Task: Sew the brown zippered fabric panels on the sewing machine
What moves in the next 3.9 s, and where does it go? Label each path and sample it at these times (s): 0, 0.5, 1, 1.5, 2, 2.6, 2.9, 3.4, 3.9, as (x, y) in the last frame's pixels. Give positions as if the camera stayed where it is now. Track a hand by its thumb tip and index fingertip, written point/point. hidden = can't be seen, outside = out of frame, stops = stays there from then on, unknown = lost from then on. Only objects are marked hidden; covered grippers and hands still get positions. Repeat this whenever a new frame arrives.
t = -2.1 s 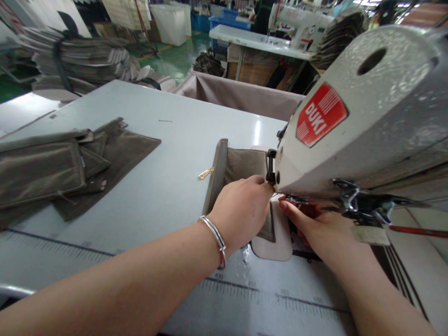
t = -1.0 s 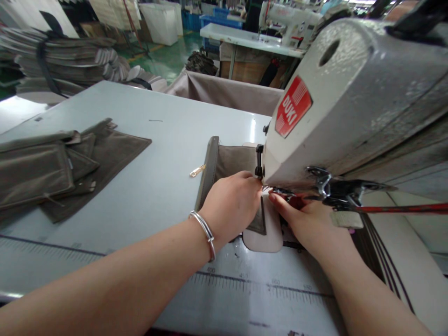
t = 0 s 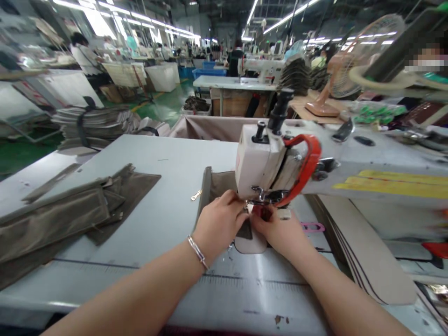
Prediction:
left hand: (247, 213)/(246, 210) (245, 237)/(244, 236) (244, 237)/(246, 232) (241, 229)/(245, 222) (243, 226)/(245, 222) (243, 224)/(244, 220) (241, 223)/(248, 221) (242, 225)/(246, 227) (220, 206)/(227, 207)
right hand: (258, 216)/(255, 219) (264, 258)/(257, 253) (256, 251)/(249, 235) (257, 241)/(251, 229) (256, 237)/(247, 226) (277, 231)/(267, 225) (317, 243)/(296, 223) (296, 243)/(288, 232) (275, 220)/(272, 214)

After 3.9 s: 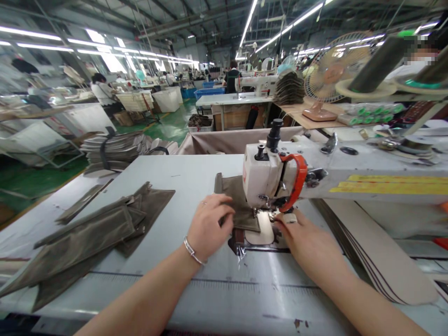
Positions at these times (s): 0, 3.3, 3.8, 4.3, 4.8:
left hand: (232, 215)/(238, 215) (242, 223)/(251, 221) (243, 225)/(249, 222) (244, 227)/(249, 222) (245, 232)/(249, 227)

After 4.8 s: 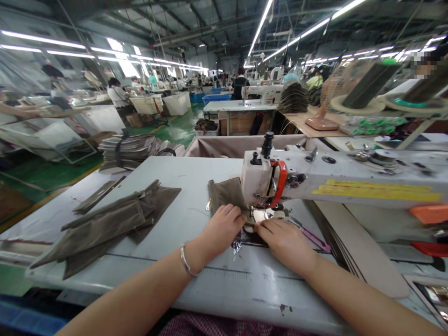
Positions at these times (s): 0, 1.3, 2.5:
pink thread snips: (311, 236) (299, 228) hidden
left hand: (242, 230)/(246, 226) (247, 228)/(249, 228) (254, 230)/(251, 231)
right hand: (266, 238)/(257, 234) (316, 242)/(308, 236) (263, 227)/(263, 221)

